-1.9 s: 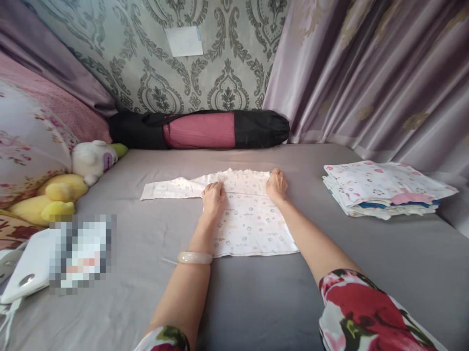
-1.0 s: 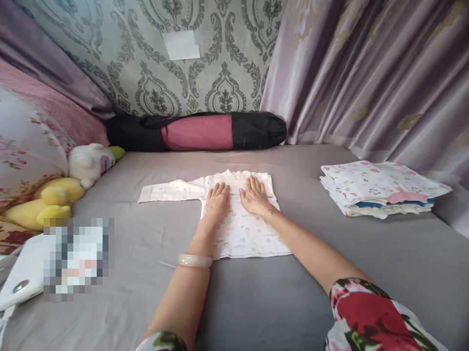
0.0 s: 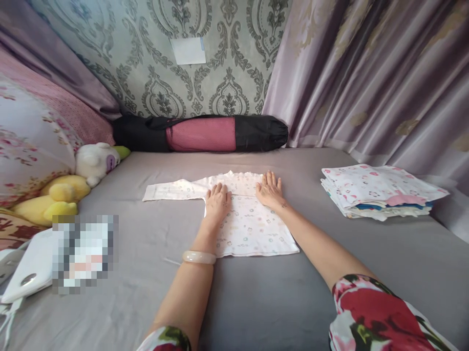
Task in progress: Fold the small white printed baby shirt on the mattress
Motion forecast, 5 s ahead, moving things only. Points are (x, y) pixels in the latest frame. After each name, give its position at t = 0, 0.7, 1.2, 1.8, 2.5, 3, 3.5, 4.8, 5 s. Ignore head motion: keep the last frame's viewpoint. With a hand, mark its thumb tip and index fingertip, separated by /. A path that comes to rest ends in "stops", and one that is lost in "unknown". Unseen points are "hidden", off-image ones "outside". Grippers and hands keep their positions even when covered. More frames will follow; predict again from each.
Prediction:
small white printed baby shirt: (248, 212) (248, 212) (241, 209) (244, 209) (241, 208) (239, 210) (243, 213) stops
left hand: (228, 193)/(228, 188) (225, 192)/(228, 189) (185, 184)/(184, 181) (163, 195)/(151, 198) (151, 185)/(152, 185) (167, 164)/(172, 169) (218, 175)/(220, 178) (217, 193)/(218, 183) (218, 191)/(218, 182)
right hand: (258, 184)/(264, 176) (234, 187)/(238, 177) (209, 184)/(213, 177) (208, 186)/(209, 177) (205, 187)/(208, 179) (219, 175)/(216, 171) (249, 184)/(241, 183) (259, 186)/(260, 174) (263, 185)/(267, 174)

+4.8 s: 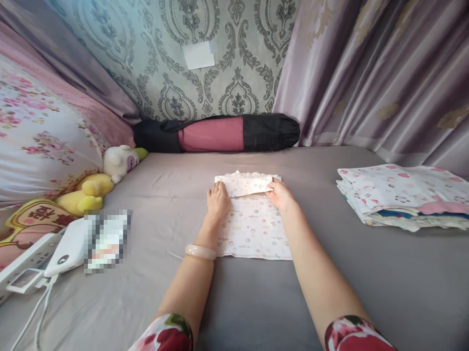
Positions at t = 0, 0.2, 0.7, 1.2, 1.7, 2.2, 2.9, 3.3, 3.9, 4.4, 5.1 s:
small white printed baby shirt: (251, 213) (251, 213) (248, 213) (248, 213) (248, 213) (248, 213) (248, 213) (248, 213) (248, 213) (249, 214) (250, 202)
left hand: (223, 193)/(224, 183) (224, 191)/(224, 182) (242, 193)/(244, 184) (238, 190)/(234, 182) (233, 188)/(223, 182) (241, 191)/(237, 183) (242, 217)/(240, 201) (244, 253)/(247, 226) (224, 259)/(231, 257) (201, 247)/(214, 245) (206, 213)/(211, 211)
right hand: (266, 187)/(266, 175) (270, 185)/(275, 174) (252, 191)/(243, 180) (253, 189)/(254, 180) (265, 185)/(271, 177) (254, 188)/(253, 180) (252, 211)/(251, 196) (244, 246)/(242, 222) (275, 266)/(262, 258) (305, 256)/(285, 249) (295, 217)/(286, 213)

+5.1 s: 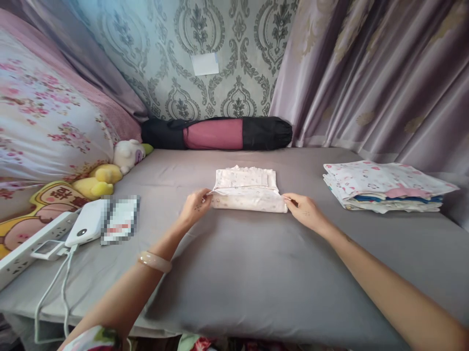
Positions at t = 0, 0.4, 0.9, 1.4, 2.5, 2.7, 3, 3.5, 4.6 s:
small white printed baby shirt: (248, 190) (247, 186) (247, 182) stops
left hand: (210, 196)/(213, 196) (213, 182)/(217, 182) (218, 173)/(219, 172) (218, 171)/(219, 170) (240, 173)/(237, 168) (243, 177)/(241, 170) (243, 179)/(241, 173) (238, 178)/(233, 172) (232, 176)/(227, 170)
right hand: (286, 200)/(279, 198) (280, 184)/(276, 183) (278, 176)/(274, 173) (277, 174)/(273, 171) (250, 175)/(249, 167) (245, 178)/(244, 171) (245, 180)/(244, 172) (253, 178)/(255, 170) (258, 175)/(265, 170)

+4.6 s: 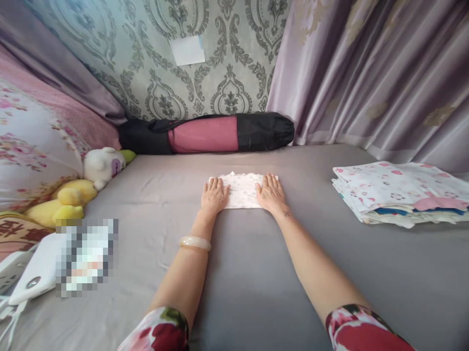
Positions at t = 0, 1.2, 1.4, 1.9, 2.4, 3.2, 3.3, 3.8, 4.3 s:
left hand: (228, 186)/(221, 178) (239, 190)/(234, 181) (240, 189)/(237, 180) (242, 190)/(243, 184) (226, 187)/(228, 188) (190, 178)/(194, 179) (190, 178)/(193, 180) (189, 179)/(192, 179) (184, 179)/(188, 179)
right hand: (258, 184)/(265, 176) (249, 187)/(252, 177) (248, 187)/(250, 177) (245, 190)/(243, 180) (236, 185)/(236, 176) (221, 185)/(225, 176) (219, 185)/(222, 176) (218, 186)/(221, 177) (206, 190)/(207, 181)

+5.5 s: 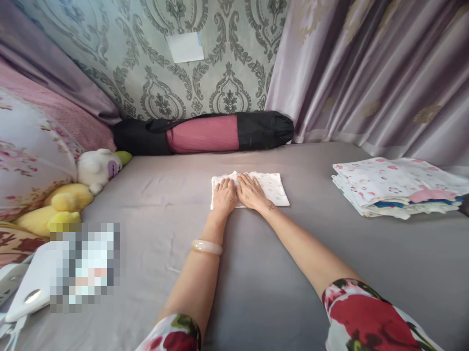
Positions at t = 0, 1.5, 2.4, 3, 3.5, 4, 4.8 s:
small white printed baby shirt: (249, 189) (249, 189) (249, 189) (249, 189) (250, 187) (254, 174) (253, 209)
left hand: (234, 188)/(234, 182) (235, 187)/(227, 179) (224, 180)/(225, 176) (223, 178)/(223, 176) (214, 175)/(220, 174) (213, 165)/(220, 162) (210, 223)/(223, 219)
right hand: (238, 186)/(238, 177) (264, 183)/(269, 175) (270, 177)/(268, 174) (272, 177)/(270, 173) (277, 172)/(273, 169) (289, 164)/(283, 162) (295, 219)/(280, 216)

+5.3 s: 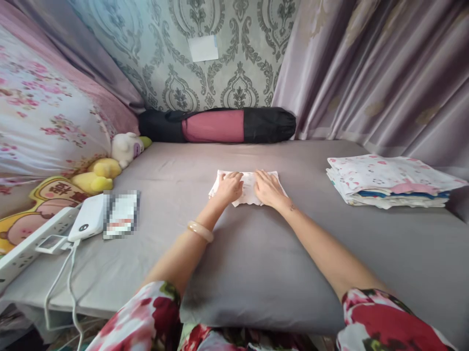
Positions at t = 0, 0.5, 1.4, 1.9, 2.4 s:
left hand: (240, 182)/(244, 176) (247, 184)/(248, 177) (241, 182)/(238, 175) (235, 181)/(229, 175) (232, 179)/(229, 174)
right hand: (257, 183)/(253, 173) (250, 186)/(248, 176) (255, 184)/(254, 175) (261, 181)/(265, 174) (263, 178)/(266, 173)

